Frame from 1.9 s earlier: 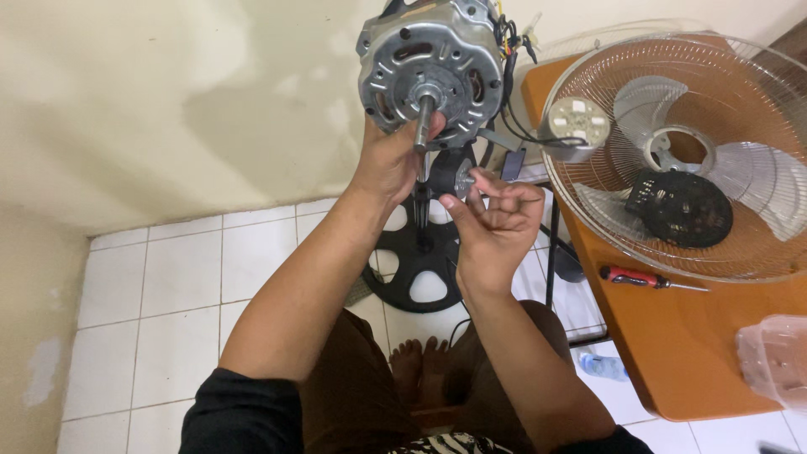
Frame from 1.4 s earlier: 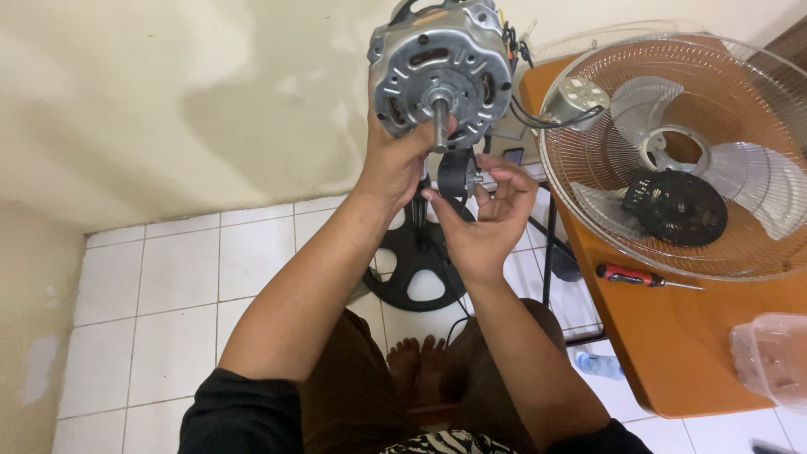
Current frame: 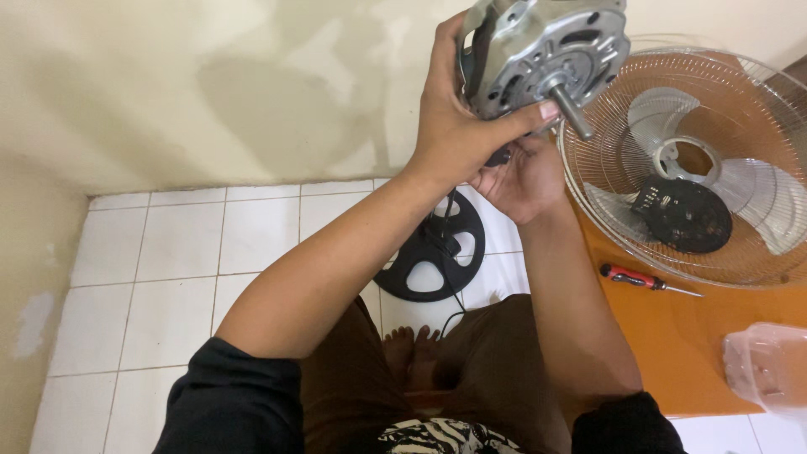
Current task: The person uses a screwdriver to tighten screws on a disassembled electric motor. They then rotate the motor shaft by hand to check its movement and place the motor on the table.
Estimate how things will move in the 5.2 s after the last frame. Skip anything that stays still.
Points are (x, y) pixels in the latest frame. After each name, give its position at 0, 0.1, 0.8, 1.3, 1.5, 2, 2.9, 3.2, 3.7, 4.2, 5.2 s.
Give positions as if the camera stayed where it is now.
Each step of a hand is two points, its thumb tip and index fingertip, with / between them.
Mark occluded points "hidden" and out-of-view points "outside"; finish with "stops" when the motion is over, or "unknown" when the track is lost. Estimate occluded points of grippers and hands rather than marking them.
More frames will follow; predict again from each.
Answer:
silver electric fan motor: (542, 57) (545, 56) (537, 63) (516, 51) (518, 45) (480, 34) (486, 43) (504, 41) (619, 175) (690, 271) (724, 307)
left hand: (551, 112)/(493, 23) (551, 111)/(489, 21) (548, 111)/(491, 31) (522, 101)/(469, 8) (523, 95)/(471, 5) (487, 73)/outside (492, 81)/outside (513, 84)/(462, 4) (612, 215)/(585, 143) (690, 293)/(671, 236) (727, 319)/(704, 288)
right hand: (516, 113)/(475, 103) (514, 98)/(467, 93) (520, 128)/(483, 121) (528, 144)/(523, 132) (504, 144)/(514, 122) (478, 121)/(489, 93) (479, 126)/(496, 96) (507, 137)/(526, 107) (655, 285)/(738, 259) (725, 348)/(751, 308) (702, 385)/(775, 370)

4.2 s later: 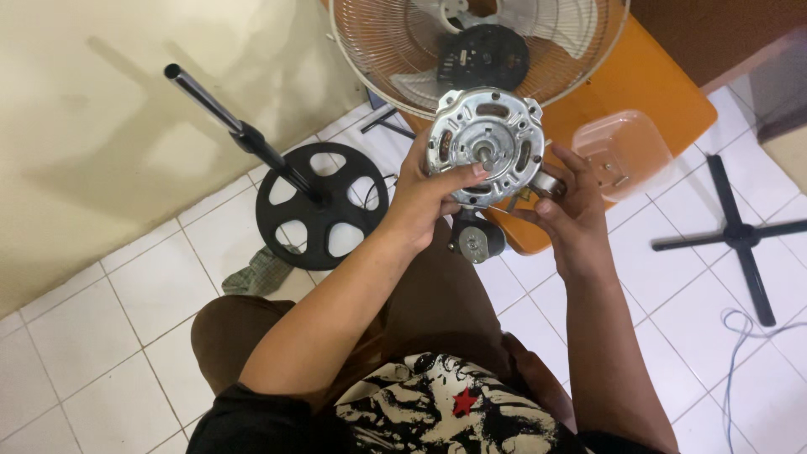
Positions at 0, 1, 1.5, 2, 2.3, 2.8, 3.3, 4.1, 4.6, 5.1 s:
silver electric fan motor: (485, 148) (551, 159) (556, 163) (555, 164) (559, 166) (559, 170) (561, 172) (563, 169) (564, 166) (565, 163)
red and black screwdriver: (479, 166) (479, 166) (479, 166) (479, 166) (479, 166) (479, 166) (520, 140) (437, 193) (442, 217) (439, 209)
left hand: (479, 172)/(460, 122) (551, 170)/(535, 149) (551, 171)/(533, 161) (556, 162)/(531, 167) (559, 168)/(527, 174) (543, 172)/(520, 189) (491, 163)/(488, 138) (392, 192)/(409, 187) (435, 218)/(403, 188) (440, 213)/(401, 184)
right hand: (538, 203)/(558, 152) (551, 240)/(595, 197) (540, 242)/(539, 224) (536, 244)/(546, 226) (537, 242)/(550, 231) (539, 247)/(544, 235) (540, 246)/(547, 233) (530, 243)/(547, 228) stops

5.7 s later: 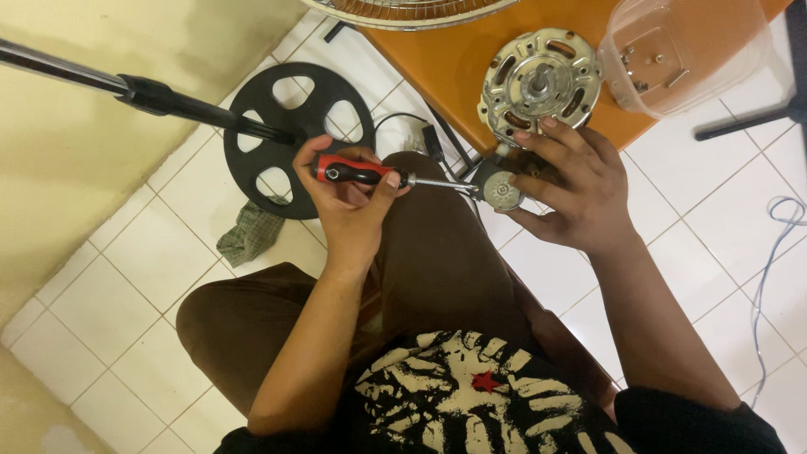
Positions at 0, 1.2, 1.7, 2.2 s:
red and black screwdriver: (382, 175) (425, 161) stops
left hand: (395, 177)/(331, 140) (434, 146)/(403, 116) (410, 142)/(401, 102) (432, 153)/(390, 120)

